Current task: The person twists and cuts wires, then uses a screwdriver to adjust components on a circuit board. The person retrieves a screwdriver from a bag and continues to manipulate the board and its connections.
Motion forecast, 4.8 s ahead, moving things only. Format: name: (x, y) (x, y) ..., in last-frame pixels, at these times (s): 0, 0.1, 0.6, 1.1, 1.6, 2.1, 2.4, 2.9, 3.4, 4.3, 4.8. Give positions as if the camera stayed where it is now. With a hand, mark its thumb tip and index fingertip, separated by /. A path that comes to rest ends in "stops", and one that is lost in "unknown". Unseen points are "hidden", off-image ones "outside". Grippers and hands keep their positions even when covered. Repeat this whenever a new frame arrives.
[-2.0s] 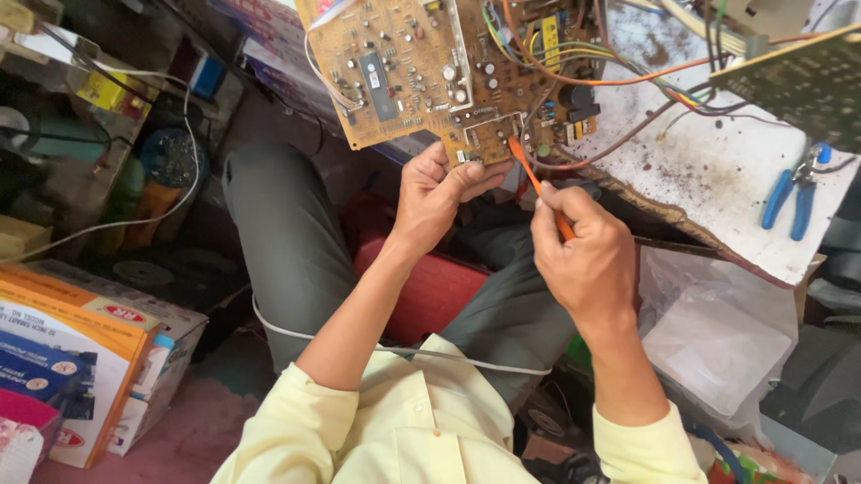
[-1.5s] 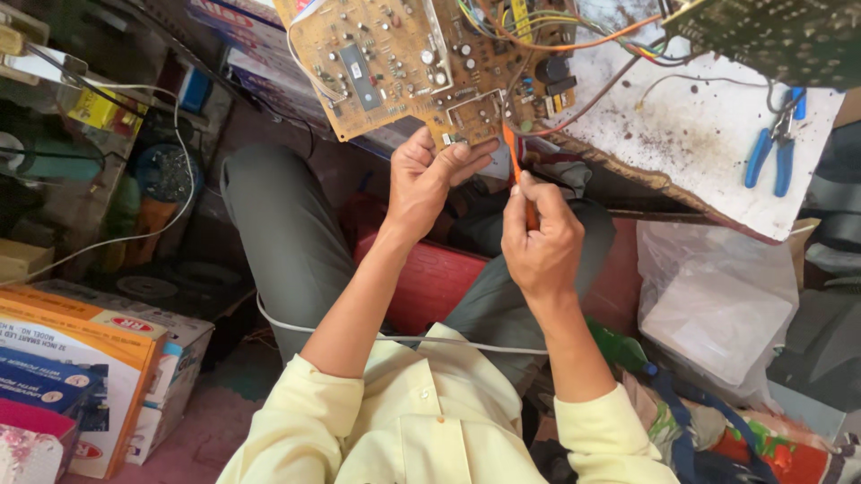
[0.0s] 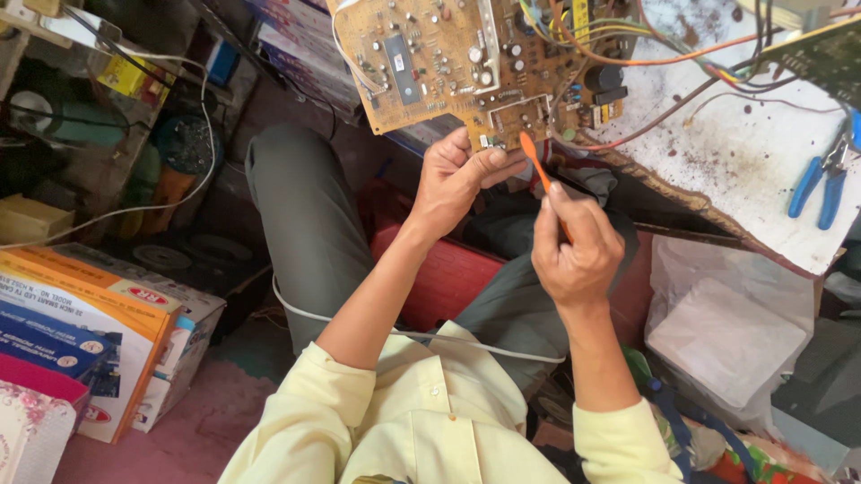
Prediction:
brown circuit board with wires: (482, 40) (485, 39) (480, 37) (483, 34) (501, 27) (494, 26) (498, 28) (493, 9) (495, 12) (492, 36) (541, 56)
orange toothbrush: (545, 183) (542, 167) (530, 155) (538, 165) (574, 198) (609, 222) (598, 156) (594, 116) (616, 157) (565, 209) (617, 217)
left hand: (498, 150)/(507, 132) (500, 151)/(509, 133) (499, 151)/(507, 135) (499, 148)/(509, 126) (514, 143)/(524, 125) (513, 141)/(521, 124) (514, 141)/(521, 126) (513, 134)/(523, 119) (504, 142)/(511, 120) (391, 127)/(394, 118) (532, 230)/(539, 211)
right hand: (547, 193)/(550, 182) (551, 190)/(552, 178) (532, 179)/(535, 169) (542, 182)/(548, 181) (580, 209)/(579, 208) (594, 221)/(601, 220) (587, 148)/(601, 129) (580, 104)/(590, 88) (585, 142)/(611, 119) (555, 224)/(572, 210) (591, 235)/(598, 210)

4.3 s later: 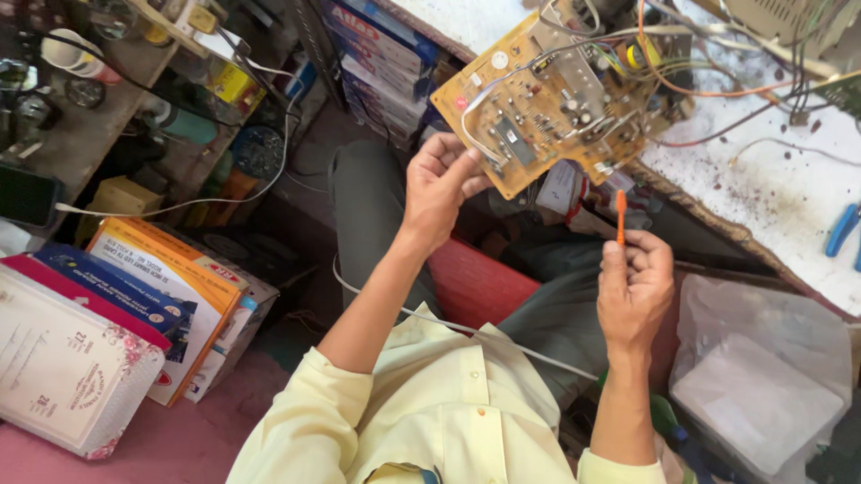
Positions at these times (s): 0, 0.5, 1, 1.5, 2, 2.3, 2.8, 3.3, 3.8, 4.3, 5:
brown circuit board with wires: (572, 78) (607, 98) (624, 127) (643, 122) (627, 116) (611, 119) (608, 129) (614, 129) (618, 118) (613, 129) (609, 137)
orange toothbrush: (620, 231) (669, 241) (702, 252) (682, 277) (727, 182) (715, 172) (773, 249) (601, 249) stops
left hand: (474, 147)/(475, 141) (588, 248)/(594, 232) (577, 236)/(536, 168) (613, 211)/(601, 202) (605, 225)/(566, 181) (585, 223)/(577, 187) (570, 232)/(568, 195) (568, 234)/(570, 200) (560, 242)/(563, 194) (561, 249)/(568, 193) (561, 254)/(569, 188)
right hand: (610, 244)/(625, 233) (644, 256)/(650, 235) (685, 266)/(688, 250) (645, 270)/(683, 263) (696, 194)/(695, 192) (681, 187)/(687, 184) (757, 267)/(757, 247) (604, 264)/(611, 257) (596, 259)/(598, 270) (594, 263)/(593, 276) (592, 269)/(595, 278)

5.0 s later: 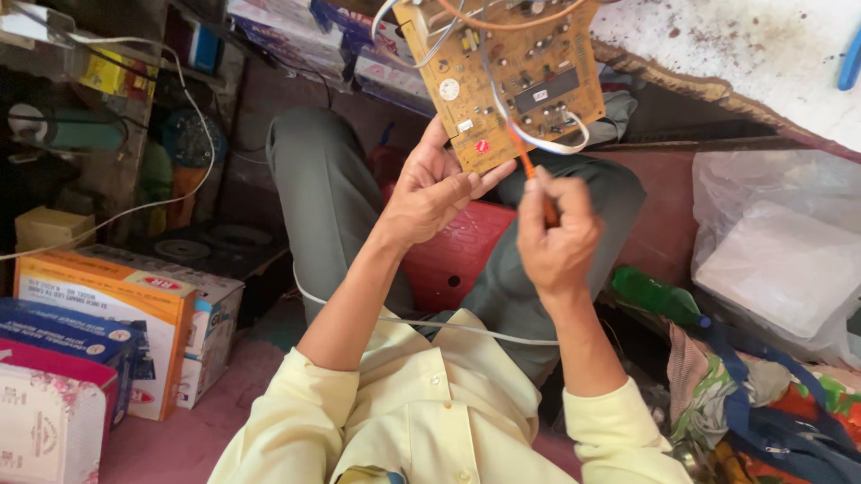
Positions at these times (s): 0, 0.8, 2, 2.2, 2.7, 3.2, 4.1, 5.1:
brown circuit board with wires: (491, 16) (481, 22) (484, 13) (487, 9) (490, 6) outside outside outside
orange toothbrush: (529, 168) (533, 172) (616, 184) (632, 169) (568, 113) (572, 95) (611, 105) (443, 154)
right hand: (517, 190)/(522, 200) (534, 191)/(539, 192) (625, 200)/(630, 200) (639, 176)/(652, 171) (589, 112)/(595, 109) (581, 92)/(585, 82) (634, 120)/(640, 118) (460, 166)/(471, 165)

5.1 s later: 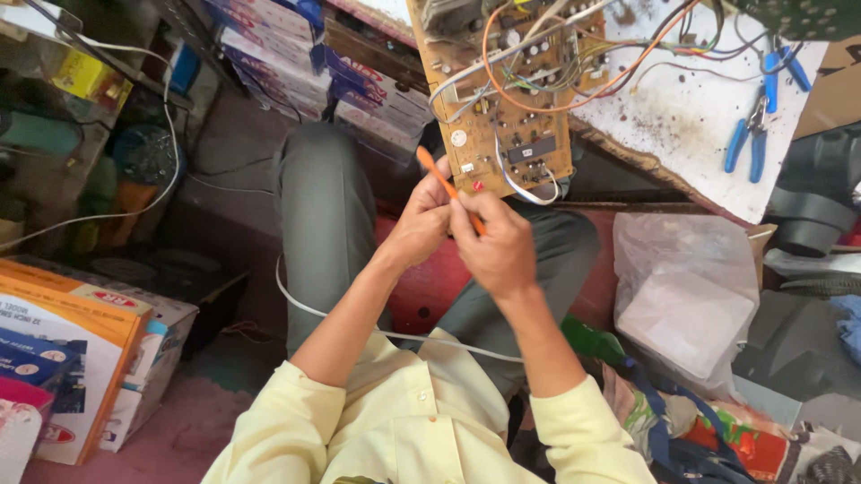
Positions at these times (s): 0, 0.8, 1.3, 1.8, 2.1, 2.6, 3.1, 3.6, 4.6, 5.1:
orange toothbrush: (449, 190) (551, 127) (568, 121) (532, 147) (544, 142) (559, 127) (508, 127) (690, 153) (566, 132) (643, 133)
left hand: (468, 209)/(470, 153) (470, 205)/(469, 148) (464, 208)/(466, 150) (464, 204)/(465, 149) (462, 200)/(464, 145) (463, 199)/(464, 144) (456, 194)/(456, 137) (453, 194)/(460, 138) (461, 203)/(466, 147) (461, 198)/(462, 148)
right hand: (463, 202)/(473, 202) (574, 128)/(582, 129) (589, 119)/(597, 111) (542, 158)/(551, 163) (554, 149)/(564, 151) (569, 132)/(575, 131) (529, 143)/(529, 131) (696, 169)/(700, 171) (592, 134)/(598, 125) (651, 137)/(658, 148)

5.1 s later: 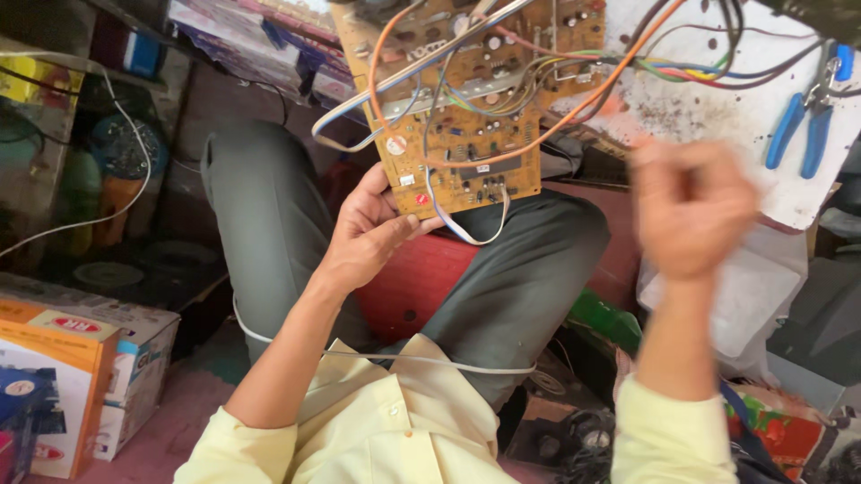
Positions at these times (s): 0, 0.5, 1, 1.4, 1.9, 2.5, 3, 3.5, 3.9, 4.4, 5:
brown circuit board with wires: (464, 51) (460, 55) (459, 55) (458, 49) (456, 56) (461, 53) (463, 59) (467, 42) (479, 40) (485, 47) (488, 58)
orange toothbrush: (635, 137) (566, 163) (500, 189) (493, 194) (473, 191) (584, 227) (475, 226) (492, 264) (499, 299) (434, 287) (537, 275)
left hand: (418, 219)/(417, 159) (419, 220)/(416, 156) (422, 221)/(421, 157) (421, 220)/(418, 159) (420, 224)/(415, 162) (418, 221)/(418, 159) (422, 225)/(420, 166) (431, 232)/(426, 165) (433, 224)/(438, 175) (436, 222)/(440, 180) (442, 230)/(448, 185)
right hand: (645, 142)/(654, 156) (569, 173)/(578, 187) (520, 200)/(532, 201) (498, 202)/(513, 208) (474, 207)/(487, 222) (588, 241)/(598, 249) (472, 245)/(479, 250) (493, 272)/(499, 274) (502, 306)/(513, 301) (437, 295)/(448, 283) (527, 294)/(524, 289)

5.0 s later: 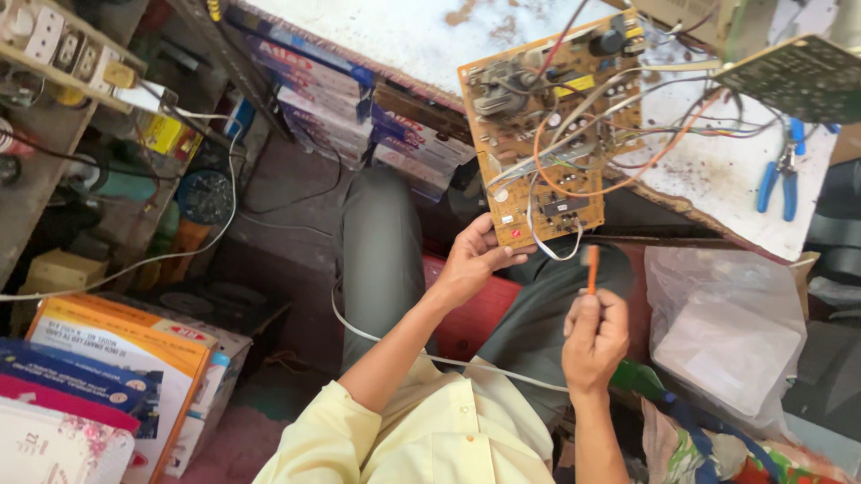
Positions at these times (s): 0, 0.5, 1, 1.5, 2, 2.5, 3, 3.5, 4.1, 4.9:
brown circuit board with wires: (552, 124) (570, 129) (594, 107) (608, 106) (604, 106) (614, 105) (597, 93) (595, 86) (596, 87) (608, 94)
orange toothbrush: (592, 282) (626, 278) (703, 191) (679, 206) (550, 216) (568, 195) (520, 181) (504, 151) (504, 104) (524, 131)
left hand: (511, 249)/(516, 214) (591, 263)/(584, 236) (455, 141)/(469, 126) (495, 157)/(548, 65) (494, 177)/(537, 71) (488, 175)/(546, 69) (480, 75)/(526, 64) (505, 61)/(518, 62) (493, 75)/(508, 69) (533, 88)/(536, 77)
right hand: (584, 297)/(581, 294) (609, 279)/(608, 260) (667, 206)/(676, 193) (667, 221)/(657, 232) (551, 231)/(555, 212) (555, 216)/(558, 207) (518, 206)/(521, 208) (494, 178)/(503, 146) (498, 161)/(508, 123) (500, 181)/(525, 148)

